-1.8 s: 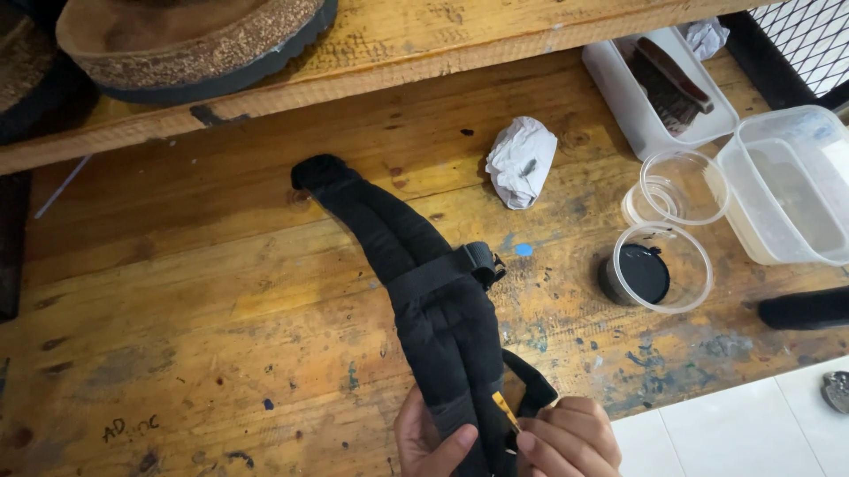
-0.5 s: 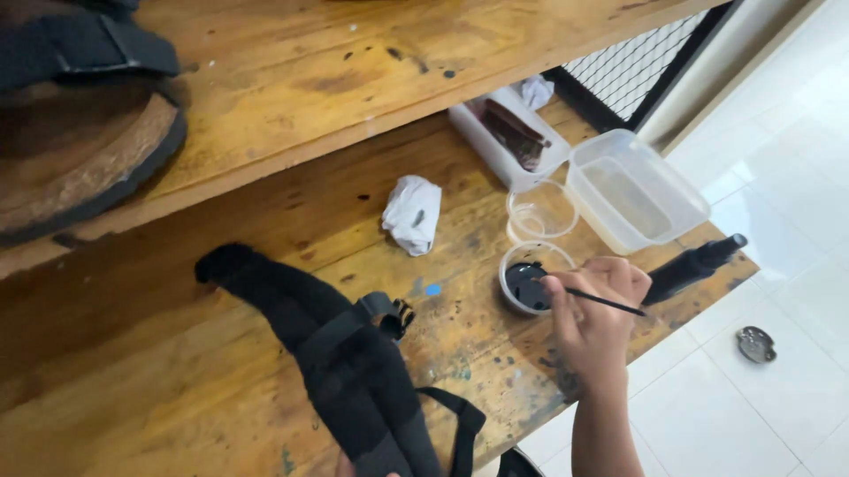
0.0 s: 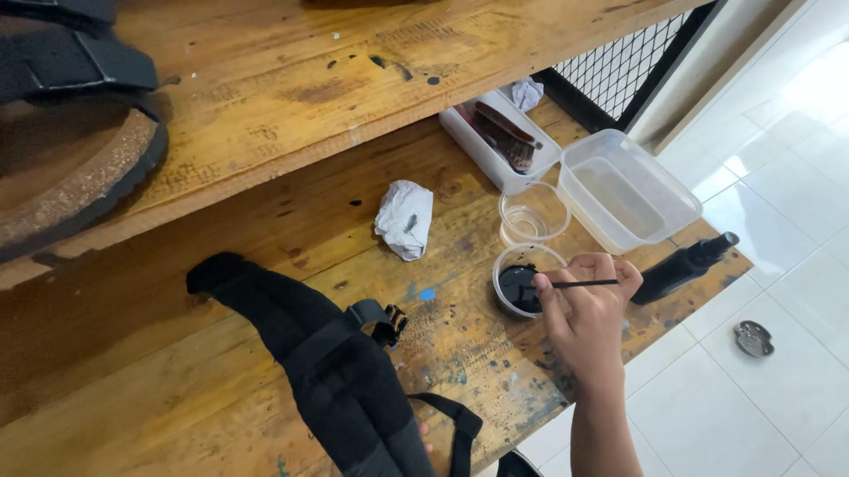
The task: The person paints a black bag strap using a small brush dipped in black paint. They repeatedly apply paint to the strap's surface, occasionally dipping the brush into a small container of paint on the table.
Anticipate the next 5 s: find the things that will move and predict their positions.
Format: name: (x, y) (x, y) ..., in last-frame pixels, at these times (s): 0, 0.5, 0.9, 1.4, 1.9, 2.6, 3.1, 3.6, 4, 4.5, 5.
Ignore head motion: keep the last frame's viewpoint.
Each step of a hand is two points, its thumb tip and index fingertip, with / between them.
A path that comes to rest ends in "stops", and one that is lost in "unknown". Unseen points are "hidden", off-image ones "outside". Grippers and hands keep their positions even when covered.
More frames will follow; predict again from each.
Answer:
small paintbrush with black handle: (573, 284) (640, 356) (451, 457) (454, 467) (443, 461) (443, 462) (437, 453) (434, 441) (434, 460) (440, 464) (442, 463)
right hand: (541, 275)/(536, 279) (611, 313)/(575, 320) (461, 464)/(461, 464) (462, 475)/(464, 472) (451, 475)/(451, 475) (447, 473)/(450, 474) (449, 475)/(445, 460) (456, 476)/(449, 455) outside/(443, 472) (443, 475)/outside (443, 472)/(449, 476)

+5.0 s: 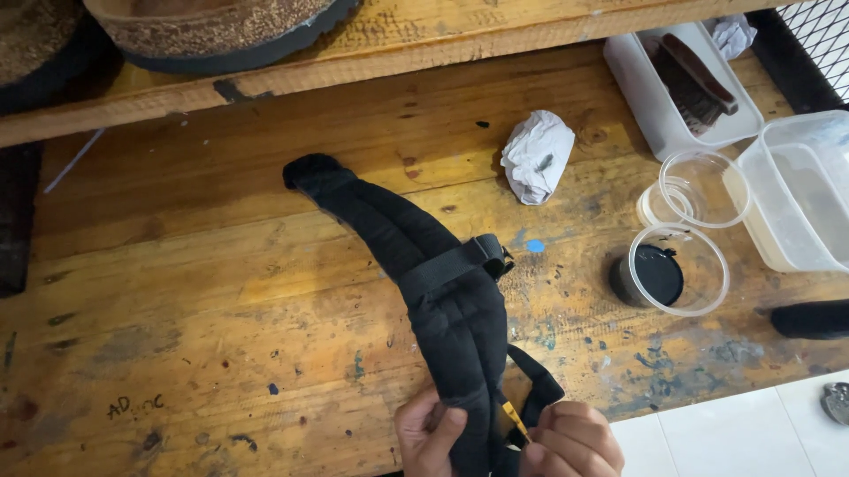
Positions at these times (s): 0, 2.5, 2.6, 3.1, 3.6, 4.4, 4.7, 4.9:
black padded bag strap: (448, 293) hidden (423, 289) stops
small paintbrush with black handle: (521, 428) (829, 387) (772, 393) (533, 422) (527, 419) (528, 410) stops
right hand: (521, 437)/(525, 444) (782, 319)/(748, 316) (733, 382)/(700, 400) (564, 460)/(540, 430) (564, 463)/(537, 431) (563, 464)/(535, 424) (573, 460)/(541, 423) (575, 457)/(540, 424)

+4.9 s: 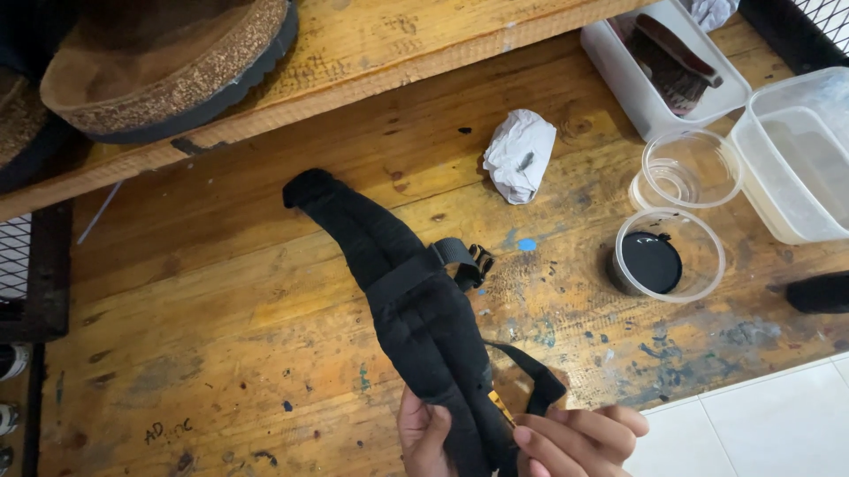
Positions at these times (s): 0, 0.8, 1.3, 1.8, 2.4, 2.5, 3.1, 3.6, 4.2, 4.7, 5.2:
black padded bag strap: (414, 301) (412, 302) (410, 302) (409, 302) (411, 301) (416, 301) (423, 300) (421, 299) (419, 301) (391, 291) (428, 295)
small paintbrush with black handle: (505, 413) (513, 407) (515, 409) (511, 404) (683, 432) (572, 397) (500, 423) (502, 422) (792, 393) (763, 283) (733, 277)
left hand: (441, 403)/(429, 362) (439, 401)/(427, 366) (435, 400)/(429, 367) (437, 405)/(425, 366) (443, 421)/(421, 363) (448, 424)/(422, 361) (453, 418)/(438, 392) (453, 417)/(440, 392) (439, 419)/(442, 370) (446, 400)/(428, 364) (461, 405)/(449, 369)
right hand: (541, 455)/(516, 424) (550, 452)/(523, 418) (549, 449)/(524, 419) (547, 449)/(524, 419) (672, 428)/(644, 408) (626, 451)/(596, 429) (527, 462)/(517, 435) (533, 461)/(515, 436) (749, 322)/(711, 323) (719, 257)/(714, 268) (684, 254)/(687, 267)

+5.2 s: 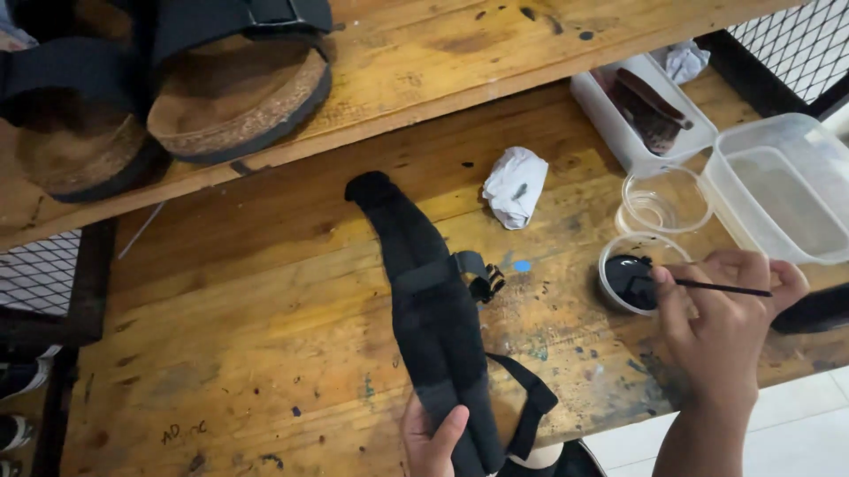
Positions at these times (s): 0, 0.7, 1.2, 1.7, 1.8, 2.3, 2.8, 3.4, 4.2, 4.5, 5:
black padded bag strap: (432, 305) (439, 311) (447, 300) (445, 281) (448, 286) (442, 301) (445, 295) (447, 294) (447, 281) (455, 294) (459, 311)
small paintbrush with black handle: (703, 285) (739, 329) (723, 345) (724, 342) (725, 345) (711, 333) (708, 321) (724, 330) (713, 363) (693, 379) (511, 359)
left hand: (461, 408)/(451, 375) (468, 400)/(454, 369) (415, 358)/(439, 312) (392, 229)/(473, 246) (398, 232)/(483, 264) (396, 251)/(466, 250) (397, 249)/(470, 254) (393, 247)/(470, 251) (391, 238)/(471, 246) (396, 262)/(487, 269) (399, 278)/(476, 270)
right hand: (659, 265)/(663, 278) (712, 288)/(689, 291) (690, 299)/(672, 304) (692, 297)/(669, 301) (690, 298)/(668, 303) (688, 294)/(668, 296) (682, 280)/(667, 289) (694, 292)/(693, 293) (689, 316)/(684, 313) (684, 365)/(666, 346) (528, 400)/(518, 379)

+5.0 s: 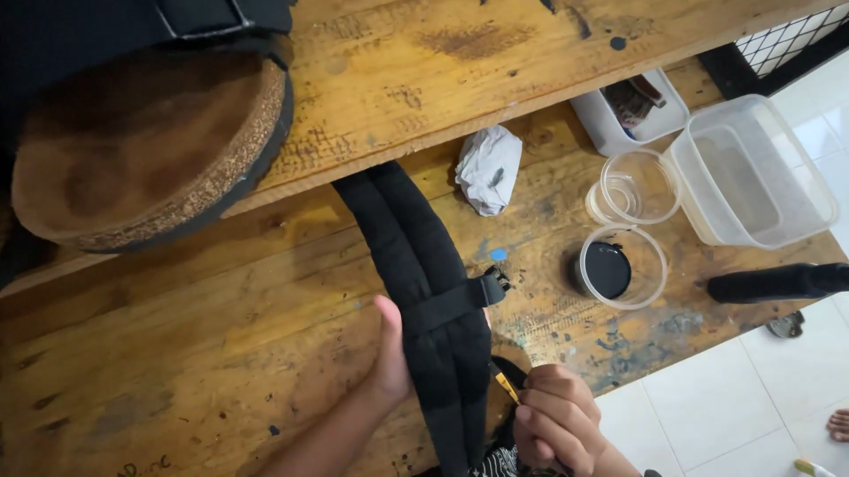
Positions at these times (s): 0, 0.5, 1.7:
right hand: (542, 451)/(520, 411) (526, 446)/(507, 406) (529, 440)/(510, 405)

